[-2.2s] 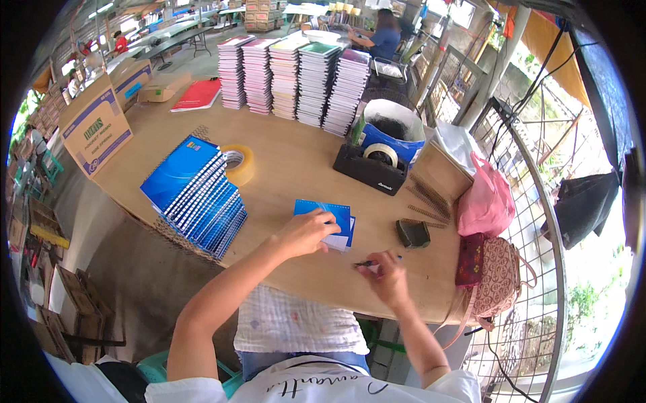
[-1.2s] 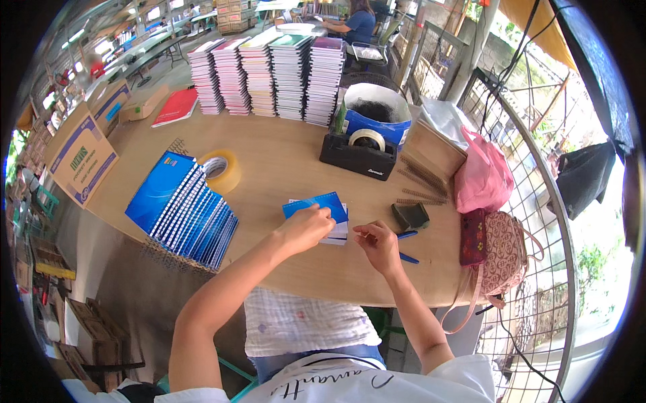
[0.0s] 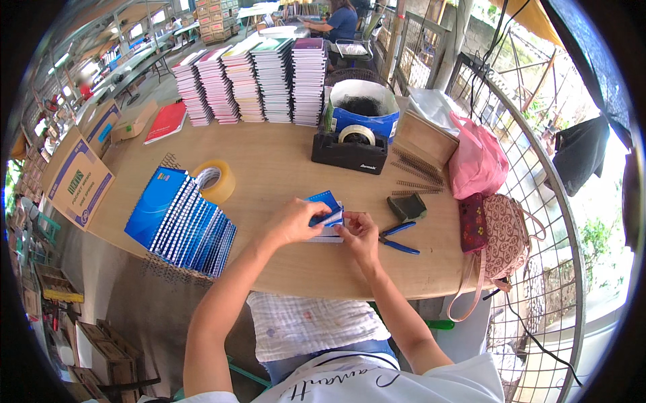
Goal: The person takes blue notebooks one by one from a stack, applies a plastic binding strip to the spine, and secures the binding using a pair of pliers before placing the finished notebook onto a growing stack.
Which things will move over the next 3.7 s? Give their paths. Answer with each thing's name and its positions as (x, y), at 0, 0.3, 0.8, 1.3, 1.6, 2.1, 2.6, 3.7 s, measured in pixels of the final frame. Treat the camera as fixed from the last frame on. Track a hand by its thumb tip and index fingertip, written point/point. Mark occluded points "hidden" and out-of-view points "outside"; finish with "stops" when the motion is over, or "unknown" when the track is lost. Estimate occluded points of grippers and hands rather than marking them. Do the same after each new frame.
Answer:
small blue notebook: (319, 209) (312, 209) (313, 209) (313, 208) (315, 208) (316, 210) (324, 263) (328, 266)
spiral binding coil: hidden hidden hidden hidden hidden hidden (343, 252) (367, 256)
left hand: (323, 227)/(328, 213) (330, 228)/(334, 214) (329, 228)/(332, 217) (327, 228)/(329, 216) (326, 221)/(329, 213) (301, 230)/(288, 209) (310, 260)/(310, 246) (326, 265)/(311, 260)
right hand: (336, 228)/(344, 216) (336, 230)/(348, 217) (335, 231)/(346, 211) (333, 226)/(343, 211) (336, 228)/(342, 211) (340, 217)/(339, 211) (340, 255)/(340, 252) (368, 254)/(362, 251)

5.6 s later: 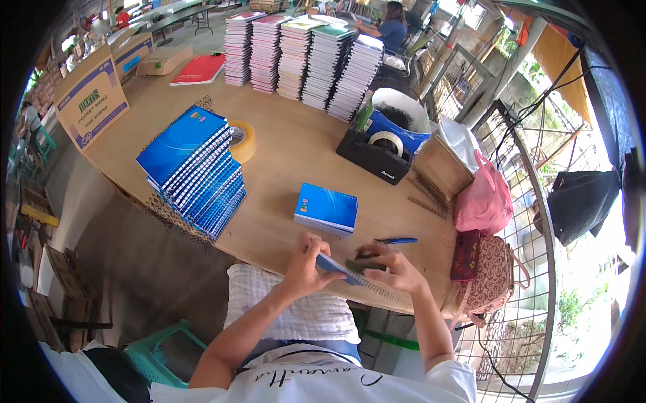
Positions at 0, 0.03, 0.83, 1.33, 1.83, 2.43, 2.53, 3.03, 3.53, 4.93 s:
blue-handled pliers: (396, 241) (396, 241) (396, 241) (396, 241) (399, 243) (345, 250) (358, 253) (375, 248) (394, 249) (394, 249)
dark green rubber pad: (363, 265) (372, 256) (360, 256) (403, 219) (419, 224) stops
small blue notebook: (338, 269) (340, 271) (349, 279) (352, 276) (343, 269) (334, 277) (342, 274) (174, 139) stops
small blue notebook: (327, 207) (327, 207) (327, 207) (327, 207) (327, 207) (327, 207) (327, 207) (327, 207) (329, 206) (326, 254)
spiral binding coil: (367, 284) (364, 282) (363, 279) (364, 266) (356, 258) (350, 266) (357, 262) (176, 112) (171, 121) hidden
spiral binding coil: hidden hidden hidden hidden hidden hidden hidden hidden (417, 200) (364, 256)
left hand: (347, 277)/(327, 253) (347, 278)/(328, 253) (328, 264)/(323, 239) (333, 264)/(325, 233) (326, 254)/(307, 213) (327, 258)/(308, 215) (329, 258)/(316, 217) (140, 140)/(137, 122) (312, 196)/(299, 187) (315, 248)/(313, 242)
right hand: (388, 274)/(364, 267) (393, 268)/(366, 263) (364, 263)/(354, 256) (395, 231)/(399, 213) (396, 251)/(401, 234) (363, 258)/(357, 242) (362, 261)/(360, 245) (377, 255)/(381, 240) (419, 200)/(422, 196) (357, 259)/(354, 251)

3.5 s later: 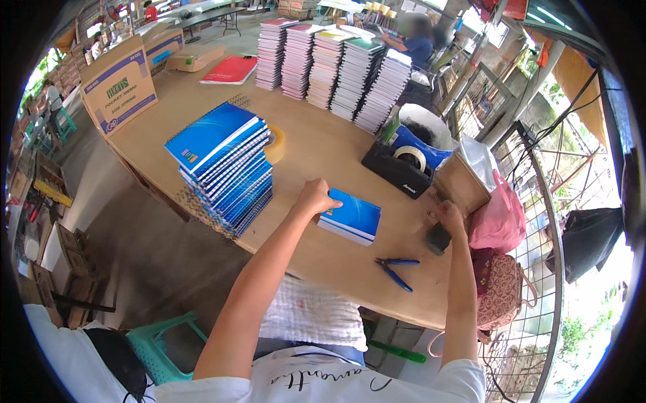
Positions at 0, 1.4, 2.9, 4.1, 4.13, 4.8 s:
dark green rubber pad: (437, 238) (437, 238) (391, 262) (367, 264) (368, 261) (420, 231)
small blue notebook: (350, 214) (345, 260) (343, 266) (358, 280) (360, 280) (356, 272)
spiral binding coil: (434, 215) (381, 264) (377, 289) (364, 283) (370, 282) (367, 264)
left hand: (334, 202)/(323, 193) (335, 253)/(333, 247) (350, 274)/(334, 250) (340, 265)/(337, 241) (340, 266)/(337, 241) (341, 257)/(330, 219)
right hand: (437, 214)/(440, 210) (375, 266)/(372, 259) (382, 277)/(376, 257) (376, 276)/(364, 263) (374, 276)/(363, 263) (401, 278)/(409, 259)

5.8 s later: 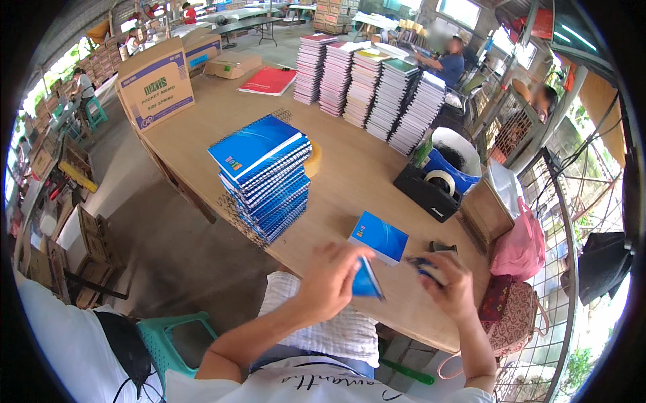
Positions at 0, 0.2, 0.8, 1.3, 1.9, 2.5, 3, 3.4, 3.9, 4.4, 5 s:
blue-handled pliers: (426, 268) (407, 296) (420, 282) stops
dark green rubber pad: (441, 249) (441, 249) (441, 249) (441, 249) (441, 249) (441, 249) (441, 249) (441, 249) (442, 252) (396, 291) (390, 291)
small blue notebook: (364, 279) (248, 184) (263, 141) stops
small blue notebook: (380, 236) (380, 236) (380, 236) (374, 235) (374, 238) (365, 274) (373, 281) (369, 281) (364, 282) (354, 281) (367, 293)
spiral binding coil: (373, 278) (271, 174) hidden hidden hidden hidden hidden hidden hidden hidden hidden
spiral binding coil: hidden hidden hidden (466, 228) (465, 237) (418, 291) (407, 285) (401, 289) (410, 288) (393, 312) (391, 312)
left hand: (358, 264)/(362, 246) (297, 110)/(297, 117) (368, 179)/(381, 166) (365, 222)/(354, 213) (362, 224)/(357, 215) (349, 265)/(356, 254) (364, 273)/(362, 265) (361, 274)/(358, 268) (363, 281)/(355, 270) (360, 287)/(347, 266) (370, 297)/(359, 275)
right hand: (417, 283)/(422, 263) (410, 303)/(413, 286) (446, 273)/(452, 265) (462, 241)/(467, 233) (472, 238)/(472, 233) (415, 295)/(419, 286) (405, 286)/(405, 279) (396, 292)/(399, 281) (426, 263)/(435, 251) (399, 294)/(392, 284) (392, 294)/(388, 285)

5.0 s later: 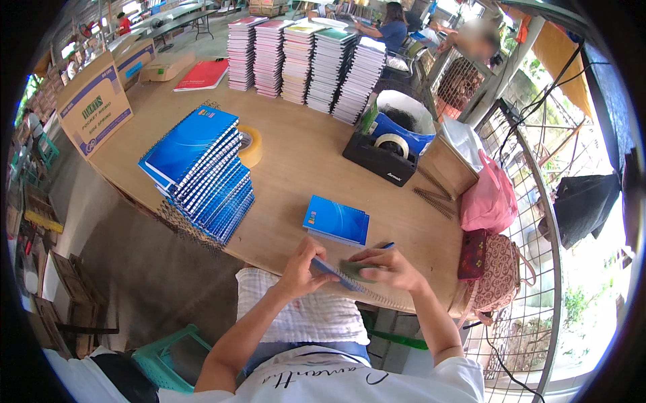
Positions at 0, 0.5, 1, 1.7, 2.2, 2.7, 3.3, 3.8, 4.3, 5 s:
blue-handled pliers: (386, 247) (386, 247) (386, 247) (379, 257) (369, 260) (386, 256) (377, 265) stops
dark green rubber pad: (358, 270) (352, 258) (395, 227) (407, 230) stops
small blue notebook: (336, 275) (337, 278) (345, 278) (340, 282) (350, 278) (178, 133) (189, 144) stops
small blue notebook: (336, 220) (336, 220) (336, 220) (336, 220) (336, 220) (336, 220) (341, 213) (328, 258) (338, 262) (335, 262)
spiral binding coil: (365, 290) (347, 280) (357, 277) (355, 275) (365, 271) (159, 111) (179, 125) stops
spiral binding coil: hidden hidden hidden hidden hidden hidden (426, 196) (418, 223) (371, 260) (383, 263)
left hand: (340, 279)/(322, 259) (319, 264)/(313, 239) (329, 268)/(321, 236) (334, 267)/(329, 227) (338, 262)/(337, 228) (144, 135)/(142, 120) (320, 208)/(306, 196) (309, 252)/(312, 239) (324, 255)/(322, 248) (323, 257)/(321, 252)
right hand: (361, 272)/(356, 262) (356, 267)/(352, 261) (387, 242)/(390, 227) (386, 263)/(385, 242) (371, 270)/(368, 252) (386, 263)/(389, 248) (426, 198)/(429, 193) (420, 230)/(414, 218) (370, 260)/(367, 254) (363, 269)/(361, 256)

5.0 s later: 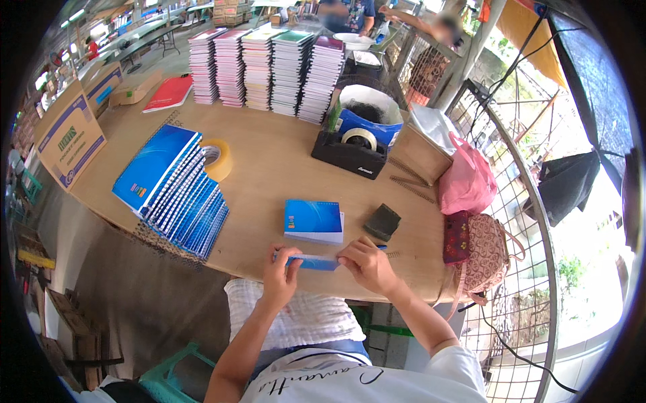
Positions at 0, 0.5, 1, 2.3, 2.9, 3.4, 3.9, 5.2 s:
blue-handled pliers: (380, 248) (380, 248) (380, 248) (357, 258) (337, 250) (340, 247) (344, 247) (364, 259)
dark green rubber pad: (382, 222) (353, 257) (346, 259) (385, 220) stops
small blue notebook: (313, 262) (305, 268) (320, 276) (328, 271) (323, 275) (321, 273) (325, 274) (150, 170)
spiral binding coil: (361, 257) (357, 281) (347, 286) (335, 262) (337, 266) (337, 268) (335, 277) hidden
left hand: (301, 259)/(298, 254) (312, 273)/(289, 256) (328, 282)/(305, 262) (310, 258)/(295, 222) (311, 257)/(289, 214) (309, 256)/(286, 211) (301, 257)/(301, 237) (293, 210)/(284, 204)
right hand: (342, 265)/(339, 253) (353, 260)/(343, 255) (353, 259)/(340, 262) (372, 256)/(374, 235) (355, 253)/(342, 231) (357, 256)/(345, 233) (356, 254)/(350, 236) (398, 181)/(401, 177)

